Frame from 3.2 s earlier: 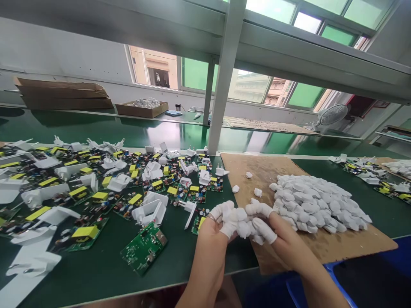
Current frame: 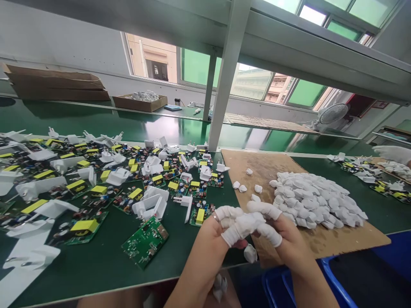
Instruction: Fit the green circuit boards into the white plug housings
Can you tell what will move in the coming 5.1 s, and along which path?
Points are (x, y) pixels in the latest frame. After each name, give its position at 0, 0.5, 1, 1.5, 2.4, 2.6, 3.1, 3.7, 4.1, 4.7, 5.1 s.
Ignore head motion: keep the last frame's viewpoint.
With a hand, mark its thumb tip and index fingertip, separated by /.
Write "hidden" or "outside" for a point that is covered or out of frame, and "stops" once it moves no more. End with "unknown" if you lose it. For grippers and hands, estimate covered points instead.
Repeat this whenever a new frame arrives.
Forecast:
small white putty lump: (250, 254) (250, 254) (250, 254) (250, 254) (250, 254) (251, 252) (237, 230) hidden hidden hidden hidden
elongated white putty lump: (252, 221) (255, 219) (257, 222) (261, 226) stops
left hand: (252, 221)/(249, 216) (249, 218)/(246, 217) (254, 229)/(256, 220) (245, 214)/(251, 238) (252, 231)/(246, 218) (256, 259)/(249, 241) (237, 222)/(241, 223) (244, 216)/(242, 214) (245, 202)/(244, 189) (237, 201)/(240, 185) (229, 209)/(224, 191)
right hand: (259, 223)/(250, 203) (261, 216)/(252, 202) (266, 220)/(254, 206) (272, 222)/(257, 212) (273, 188)/(265, 187) (272, 198)/(280, 210) (274, 220)/(282, 236) (275, 212)/(276, 221) (275, 196)/(261, 190) (261, 217)/(240, 203) outside/(227, 294)

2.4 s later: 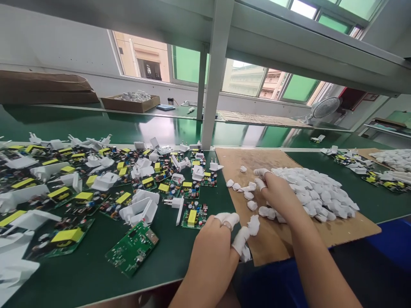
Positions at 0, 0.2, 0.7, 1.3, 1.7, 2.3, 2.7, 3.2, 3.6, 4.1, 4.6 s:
small white putty lump: (246, 254) (244, 252) (229, 230) hidden hidden hidden hidden hidden hidden hidden hidden
left hand: (244, 231)/(239, 217) (249, 258)/(243, 240) (228, 222)/(234, 223) (237, 216)/(236, 213) (237, 201)/(236, 188) (228, 202)/(230, 185) (219, 210)/(214, 192) (233, 208)/(231, 208) (245, 215)/(238, 213) (245, 266)/(249, 250) (208, 237)/(207, 223)
right hand: (266, 185)/(258, 185) (264, 196)/(273, 208) (266, 218)/(275, 233) (268, 209)/(269, 218) (269, 193)/(255, 187) (251, 217)/(229, 204) outside/(224, 295) unknown

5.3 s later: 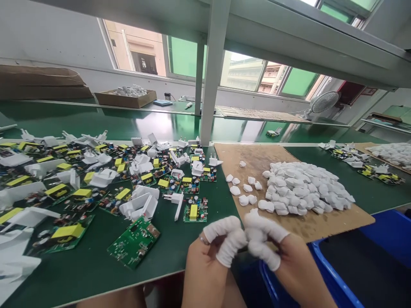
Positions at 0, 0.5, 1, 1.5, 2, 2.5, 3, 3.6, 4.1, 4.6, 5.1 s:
left hand: (235, 228)/(229, 220) (249, 216)/(240, 196) (242, 233)/(247, 218) (232, 226)/(235, 216) (237, 223)/(240, 223) (231, 232)/(241, 224) (240, 229)/(241, 208) (268, 234)/(262, 220) (231, 214)/(229, 205) (232, 212)/(232, 195) (231, 221)/(243, 200)
right hand: (260, 234)/(254, 217) (283, 177)/(269, 169) (289, 186)/(283, 189) (291, 160)/(279, 161) (246, 235)/(243, 216) (260, 175)/(257, 173) (291, 211)/(285, 212) (267, 229)/(252, 221) (269, 179)/(262, 181) (303, 181)/(294, 184) (300, 198)/(286, 196)

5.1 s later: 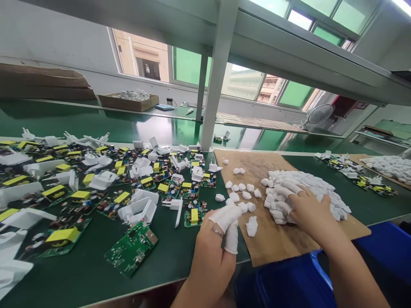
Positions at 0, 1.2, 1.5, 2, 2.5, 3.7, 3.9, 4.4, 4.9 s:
round white putty lump: hidden (234, 219) (229, 230) (219, 252) (229, 222) stops
left hand: (231, 227)/(244, 207) (267, 233)/(270, 230) (254, 230)/(256, 222) (238, 224)/(240, 225) (229, 170)/(227, 171) (270, 182)/(263, 180) (266, 179)/(259, 179) (251, 180)/(245, 181) (223, 172)/(222, 176)
right hand: (298, 206)/(285, 204) (280, 232)/(264, 219) (307, 198)/(302, 199) (309, 203)/(311, 212) (305, 185)/(300, 178) (300, 175)/(288, 177) (308, 179)/(295, 179) (295, 165)/(290, 161) (294, 178)/(294, 179)

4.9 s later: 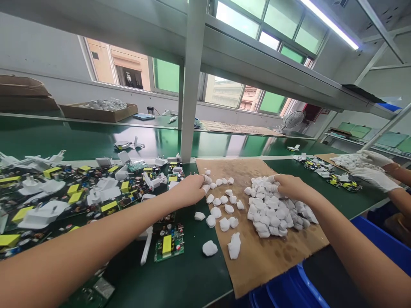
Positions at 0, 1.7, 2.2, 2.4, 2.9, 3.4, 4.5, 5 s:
left hand: (203, 188)/(203, 193) (195, 211)/(191, 217) (194, 214)/(192, 222) (192, 216)/(186, 226) (189, 222)/(184, 232) (174, 224)/(173, 232) (179, 231)/(178, 240) (185, 230)/(178, 243)
right hand: (276, 186)/(275, 188) (284, 211)/(276, 214) (288, 216)/(278, 220) (283, 205)/(275, 211) (277, 209)/(271, 215) (280, 206)/(272, 213) (259, 175)/(244, 174) (300, 233)/(270, 210)

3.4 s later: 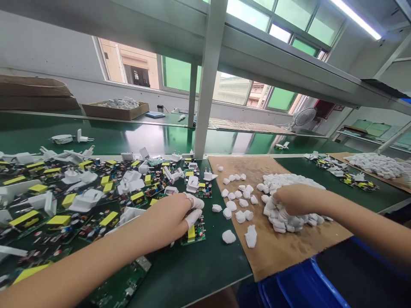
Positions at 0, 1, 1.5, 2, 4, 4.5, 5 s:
large handful of white putty lumps: hidden hidden hidden hidden hidden (250, 255) (208, 296)
left hand: (198, 210)/(196, 218) (203, 217)/(200, 225) (208, 215)/(201, 227) unknown
right hand: (295, 200)/(286, 206) (274, 170)/(258, 169) (314, 227)/(282, 204) (332, 210)/(319, 205) (284, 219)/(274, 217) (293, 232)/(281, 229) (219, 263)/(208, 243)

